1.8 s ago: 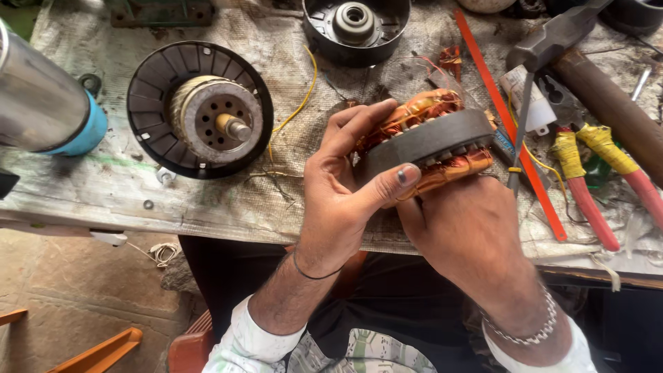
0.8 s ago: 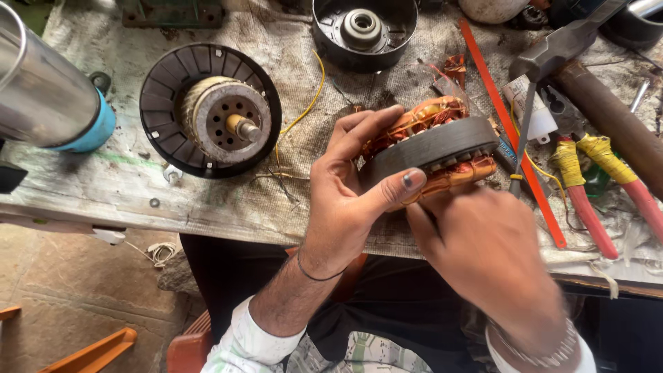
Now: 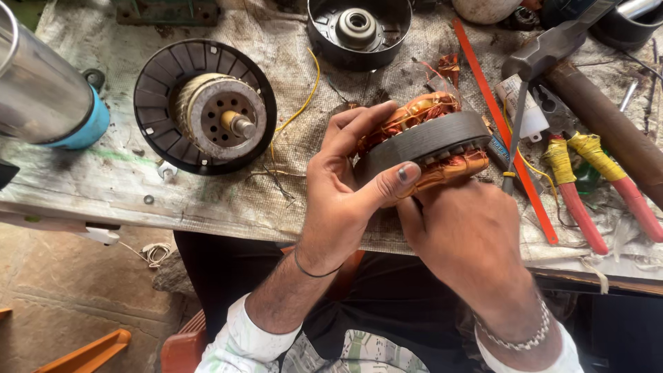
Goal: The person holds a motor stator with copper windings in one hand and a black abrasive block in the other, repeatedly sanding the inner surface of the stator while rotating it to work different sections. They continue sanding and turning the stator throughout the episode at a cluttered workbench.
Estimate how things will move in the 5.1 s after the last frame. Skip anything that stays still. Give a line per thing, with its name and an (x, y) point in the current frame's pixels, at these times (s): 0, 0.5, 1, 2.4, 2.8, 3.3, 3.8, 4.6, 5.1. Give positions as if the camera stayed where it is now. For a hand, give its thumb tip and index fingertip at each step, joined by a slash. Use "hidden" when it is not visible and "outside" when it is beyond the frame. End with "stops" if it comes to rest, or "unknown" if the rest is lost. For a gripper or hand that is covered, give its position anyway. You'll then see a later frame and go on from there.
black abrasive pad: hidden hidden (432, 221) (429, 200) (433, 197) (433, 200) (433, 202) (428, 217) (473, 221)
left hand: (413, 175)/(394, 117) (411, 175)/(392, 118) (412, 179)/(389, 118) (410, 177)/(388, 120) (411, 176)/(388, 118) (411, 177)/(389, 120) (415, 180)/(390, 121) (408, 181)/(386, 121) (399, 170)/(376, 108)
right hand: (402, 196)/(427, 210) (395, 193)/(419, 202) (409, 217)/(428, 218) (406, 219)/(422, 224) (409, 208)/(425, 217) (409, 209)/(424, 217) (409, 208)/(426, 220) (407, 222)/(409, 209) (473, 254)/(452, 199)

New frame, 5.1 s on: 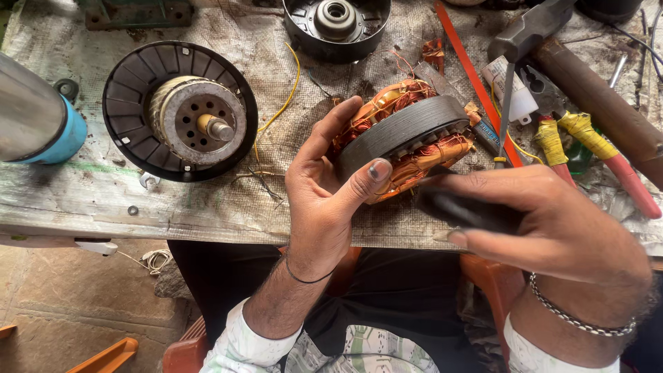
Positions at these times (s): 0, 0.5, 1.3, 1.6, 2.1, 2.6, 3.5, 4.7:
black abrasive pad: (466, 209) (453, 218) (480, 204) (446, 201) (415, 218) (417, 215) (429, 206) (414, 211)
left hand: (386, 164)/(360, 101) (389, 167)/(361, 106) (387, 167)/(357, 110) (393, 170)/(361, 110) (401, 176)/(366, 115) (402, 176)/(365, 114) (397, 175)/(365, 116) (396, 173)/(364, 115)
right hand: (467, 243)/(444, 188) (467, 254)/(451, 188) (511, 202)/(463, 173) (440, 222)/(424, 186) (407, 213)/(410, 184) (410, 214)/(408, 187) (403, 206)/(397, 187) (397, 204)/(402, 186)

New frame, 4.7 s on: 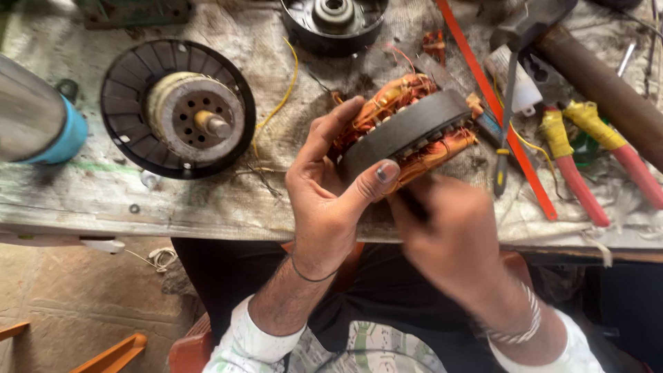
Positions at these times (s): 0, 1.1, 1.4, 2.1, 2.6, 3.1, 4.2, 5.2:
motor stator with copper windings: (405, 134) (411, 136) (406, 133) (387, 127) stops
black abrasive pad: (414, 205) (461, 193) (475, 189) (506, 155) (503, 146) stops
left hand: (394, 167)/(362, 109) (398, 171)/(363, 111) (388, 166)/(358, 107) (356, 148)/(333, 97) (359, 147)/(336, 97) (359, 147)/(337, 102) stops
right hand: (397, 199)/(403, 180) (397, 184)/(409, 187) (463, 205)/(458, 169) (538, 134)/(498, 127) (518, 158)/(493, 102) (511, 164)/(491, 104) (577, 129)/(507, 102) (569, 134)/(497, 104)

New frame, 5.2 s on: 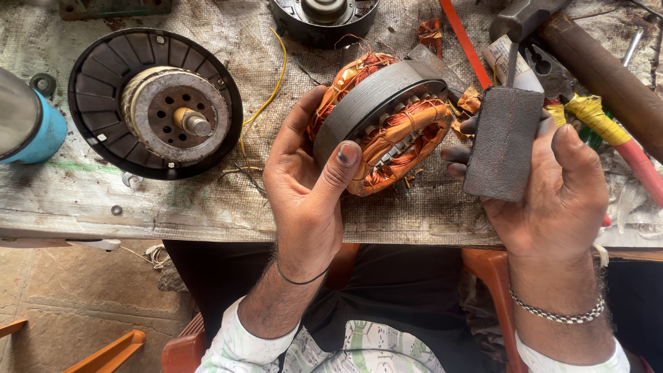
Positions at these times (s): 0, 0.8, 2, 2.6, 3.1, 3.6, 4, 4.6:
motor stator with copper windings: (381, 122) (381, 122) (382, 124) (387, 130) (387, 132) (383, 139) stops
black abrasive pad: (503, 144) (501, 147) (465, 192) (430, 195) (412, 185) (412, 185) (413, 185) hidden
left hand: (348, 148)/(326, 98) (347, 147)/(326, 97) (349, 150)/(329, 92) (361, 160)/(338, 105) (360, 168)/(337, 109) (368, 167)/(336, 116) (362, 168)/(334, 121) (355, 172)/(329, 123)
right hand: (573, 130)/(497, 97) (509, 177)/(497, 99) (433, 203)/(444, 174) (404, 209)/(403, 185) (378, 200)/(389, 183) (374, 201)/(384, 193) (374, 205)/(380, 192) (373, 207)/(370, 192)

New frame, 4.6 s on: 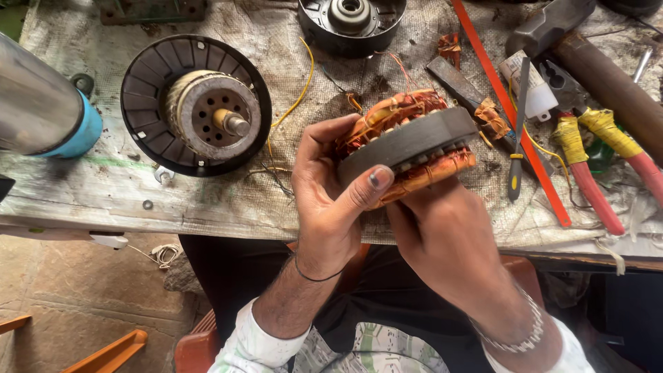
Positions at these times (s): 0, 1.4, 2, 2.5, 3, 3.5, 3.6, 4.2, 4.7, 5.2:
black abrasive pad: hidden (427, 186) (421, 197) (419, 195) (418, 192) (414, 196) (414, 209) (404, 210) (402, 209) hidden
left hand: (381, 174)/(355, 128) (384, 168)/(358, 121) (385, 171)/(355, 123) (382, 170)/(353, 121) (381, 172)/(353, 122) (373, 170)/(347, 121) (370, 171)/(347, 121) (365, 168)/(342, 122) (371, 171)/(347, 122) (375, 167)/(349, 119)
right hand: (392, 210)/(388, 195) (400, 208)/(408, 197) (391, 206)/(390, 188) (395, 208)/(390, 191) (389, 208)/(384, 194) (389, 207)/(385, 190) (390, 206)/(388, 190) (386, 207)/(382, 190) (380, 201)/(381, 185) (385, 197)/(393, 195)

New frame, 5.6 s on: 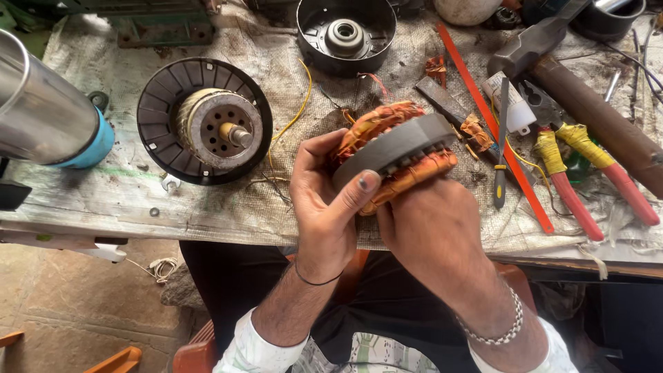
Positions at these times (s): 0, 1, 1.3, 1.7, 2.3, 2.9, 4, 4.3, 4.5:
black abrasive pad: hidden hidden hidden hidden hidden hidden (425, 211) (425, 197) (425, 213)
left hand: (366, 175)/(344, 133) (379, 177)/(352, 132) (384, 178)/(357, 134) (384, 177)/(357, 133) (388, 175)/(359, 131) (395, 179)/(363, 133) (373, 178)/(347, 136) (371, 181)/(346, 142) (370, 181)/(345, 142)
right hand: (379, 201)/(391, 203) (386, 205)/(392, 203) (390, 210)/(400, 209) (390, 201)/(397, 203) (392, 200)/(401, 199) (396, 203)/(407, 207) (396, 214)/(402, 201) (400, 218)/(395, 202) (398, 218)/(399, 197)

